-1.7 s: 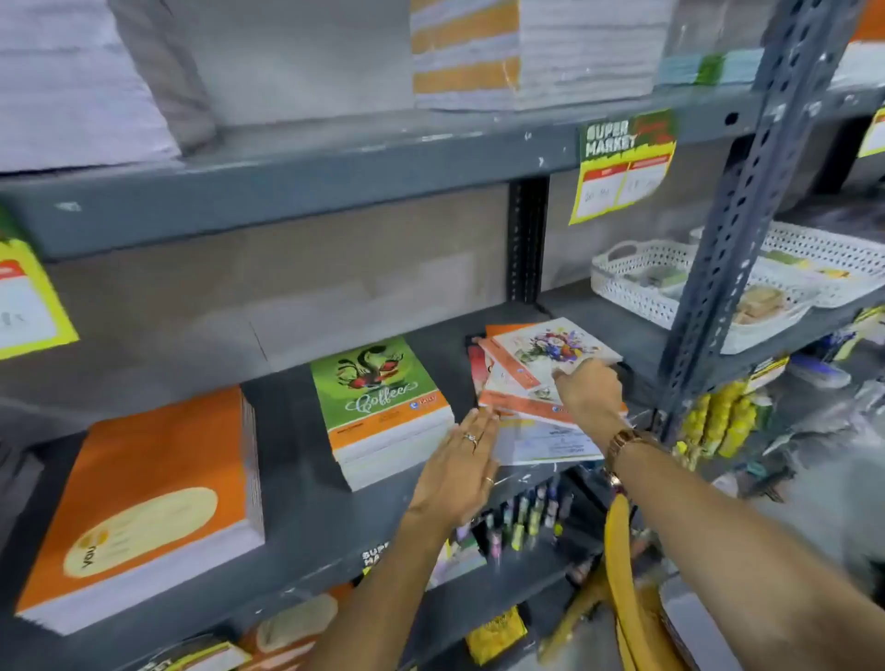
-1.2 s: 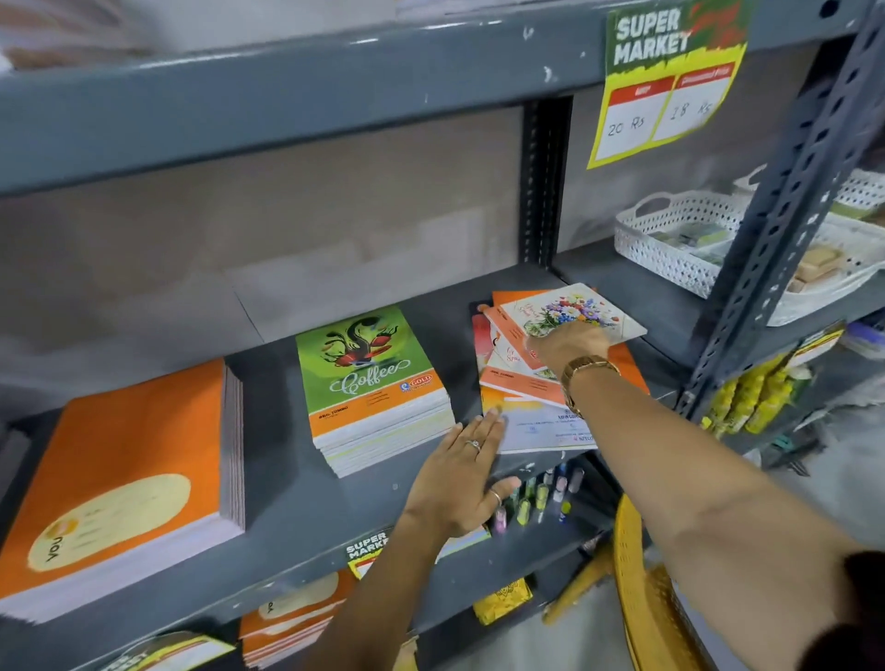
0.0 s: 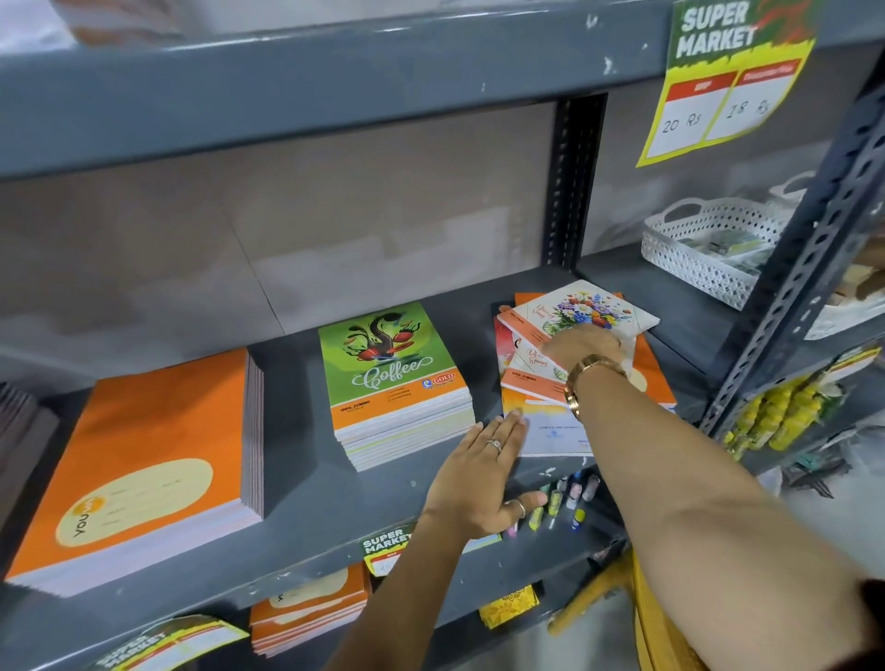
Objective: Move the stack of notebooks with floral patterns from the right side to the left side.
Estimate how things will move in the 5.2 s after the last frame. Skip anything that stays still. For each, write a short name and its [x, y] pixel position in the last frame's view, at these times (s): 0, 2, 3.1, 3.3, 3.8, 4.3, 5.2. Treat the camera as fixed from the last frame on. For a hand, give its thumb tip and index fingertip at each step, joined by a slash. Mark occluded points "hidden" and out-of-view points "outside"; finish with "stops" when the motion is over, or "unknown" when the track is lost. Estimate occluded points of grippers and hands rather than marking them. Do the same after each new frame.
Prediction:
floral-cover notebook: [578, 318] [507, 280] [392, 365] [392, 365] [392, 365] [392, 365] hidden
floral-cover notebook: [539, 371] [539, 371] [572, 357] [572, 358] [564, 322] [409, 316] [394, 362]
thin bunch of orange notebooks: [644, 367] [644, 367] [644, 367] [644, 367] [644, 367] [644, 367] [585, 344]
left hand: [544, 489]/[527, 411] [489, 504]/[482, 442] [511, 499]/[505, 433] [516, 496]/[505, 429] [509, 505]/[498, 439] [449, 534]/[436, 463] [495, 489]/[478, 429]
right hand: [551, 349]/[565, 346] [549, 302]/[553, 298] [562, 368]/[599, 373] [577, 379]/[613, 374] [599, 319]/[612, 321] [469, 319]/[463, 306] [576, 371]/[605, 356]

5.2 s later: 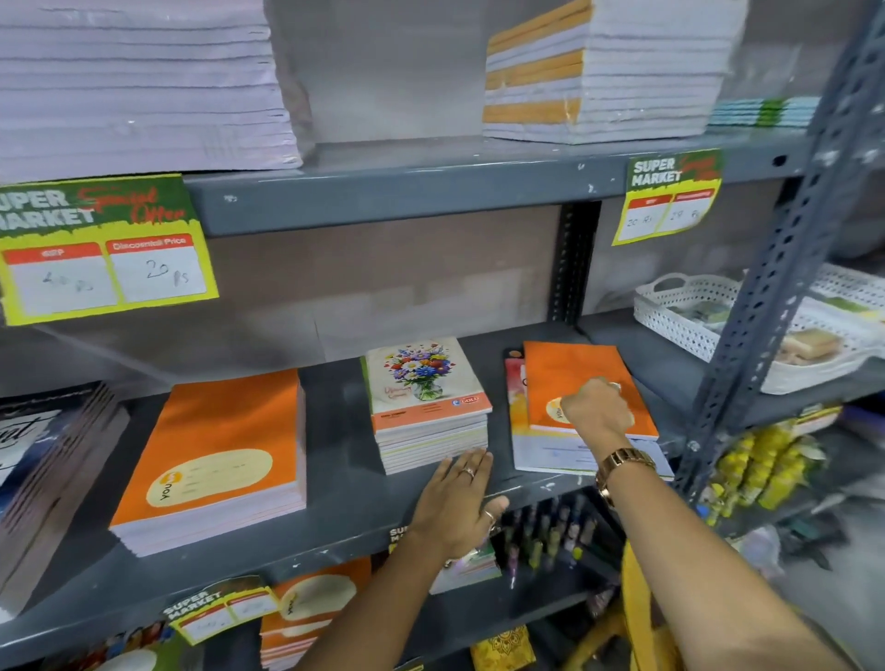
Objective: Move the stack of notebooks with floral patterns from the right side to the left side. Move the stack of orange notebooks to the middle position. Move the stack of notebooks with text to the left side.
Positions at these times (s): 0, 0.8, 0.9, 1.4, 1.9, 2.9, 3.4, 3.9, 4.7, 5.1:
thin bunch of orange notebooks: [581, 383] [581, 382] [581, 379] [586, 330] [444, 332] [209, 438] stops
"Present is a gift" notebooks bunch: [560, 447] [560, 447] [560, 447] [560, 447] [560, 447] [560, 447] [560, 447] [560, 447] [584, 404] [595, 395]
left hand: [502, 492]/[490, 444] [561, 435]/[533, 404] [562, 432]/[532, 403] [535, 373]/[537, 375] [379, 371]/[381, 370] [121, 499]/[123, 503] [231, 450]/[224, 434] [429, 432]/[430, 430] [536, 448]/[520, 443] [527, 435]/[534, 426]
right hand: [572, 402]/[596, 391] [625, 406]/[651, 403] [634, 392]/[643, 395] [647, 358]/[651, 354] [504, 359]/[508, 358] [256, 462]/[272, 463] [383, 397]/[380, 398] [550, 406]/[558, 383] [600, 437]/[643, 419] [637, 417]/[639, 418]

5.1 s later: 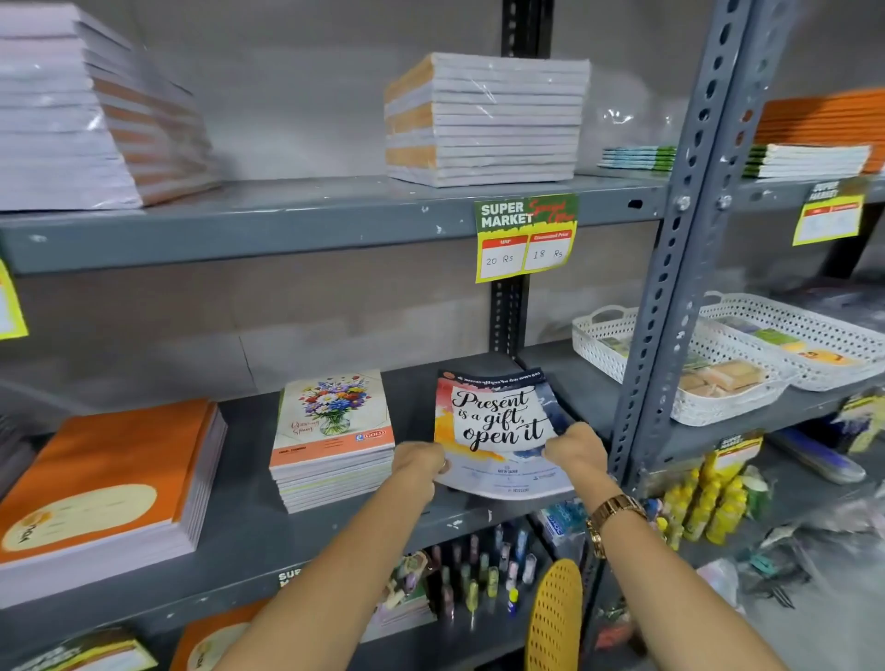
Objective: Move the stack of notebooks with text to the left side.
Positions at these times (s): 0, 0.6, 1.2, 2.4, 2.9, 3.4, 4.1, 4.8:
"Present is a gift" notebooks bunch: [499, 429] [401, 364] [65, 424] outside outside outside outside outside
left hand: [438, 470]/[441, 461] [328, 416]/[327, 394] outside outside outside outside outside outside
right hand: [551, 451]/[554, 452] [464, 363]/[473, 364] [132, 430]/[158, 430] outside outside outside outside outside

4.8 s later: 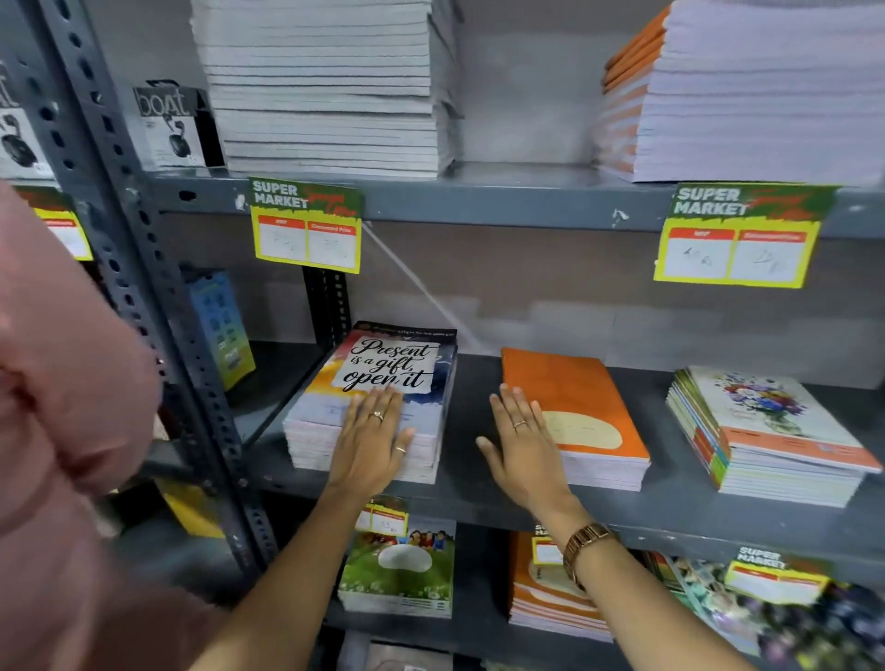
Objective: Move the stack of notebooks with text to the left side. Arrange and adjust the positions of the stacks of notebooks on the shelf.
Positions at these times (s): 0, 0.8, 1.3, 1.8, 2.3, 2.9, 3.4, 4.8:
left hand: [410, 422]/[396, 385] [526, 440]/[528, 406] [535, 444]/[530, 407] [522, 448]/[531, 407] [530, 447]/[533, 410] [637, 434]/[615, 397] [748, 450]/[730, 407] [727, 455]/[732, 412]
right hand: [479, 432]/[493, 391] [600, 449]/[595, 416] [601, 450]/[598, 417] [603, 457]/[598, 423] [604, 458]/[599, 421] [725, 446]/[736, 403] [841, 469]/[815, 419] [837, 459]/[819, 430]

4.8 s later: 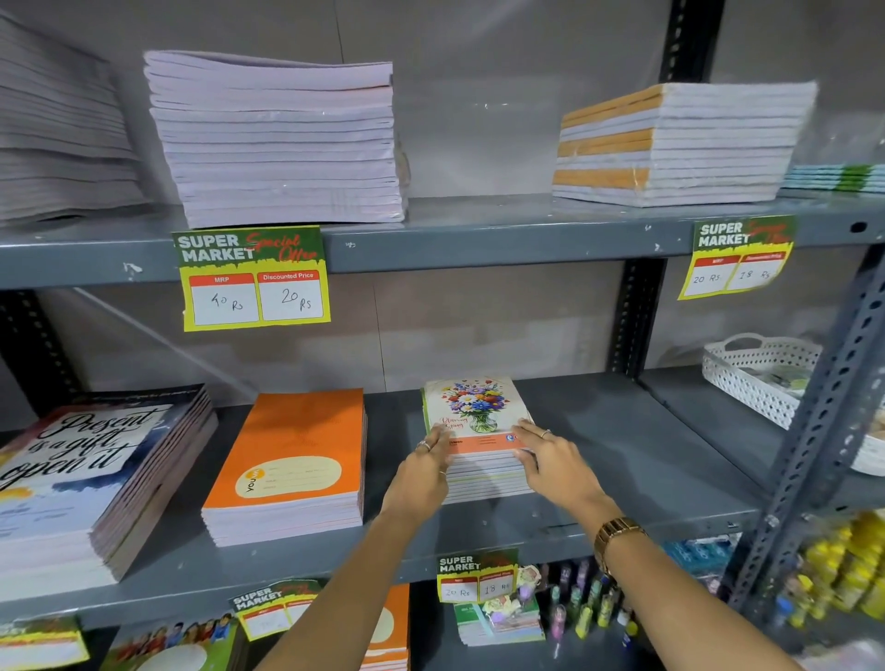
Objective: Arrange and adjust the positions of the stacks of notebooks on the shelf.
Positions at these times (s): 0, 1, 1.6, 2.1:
right hand: [519, 451]/[513, 426] [518, 449]/[510, 426] [512, 445]/[494, 413] [517, 450]/[497, 417]

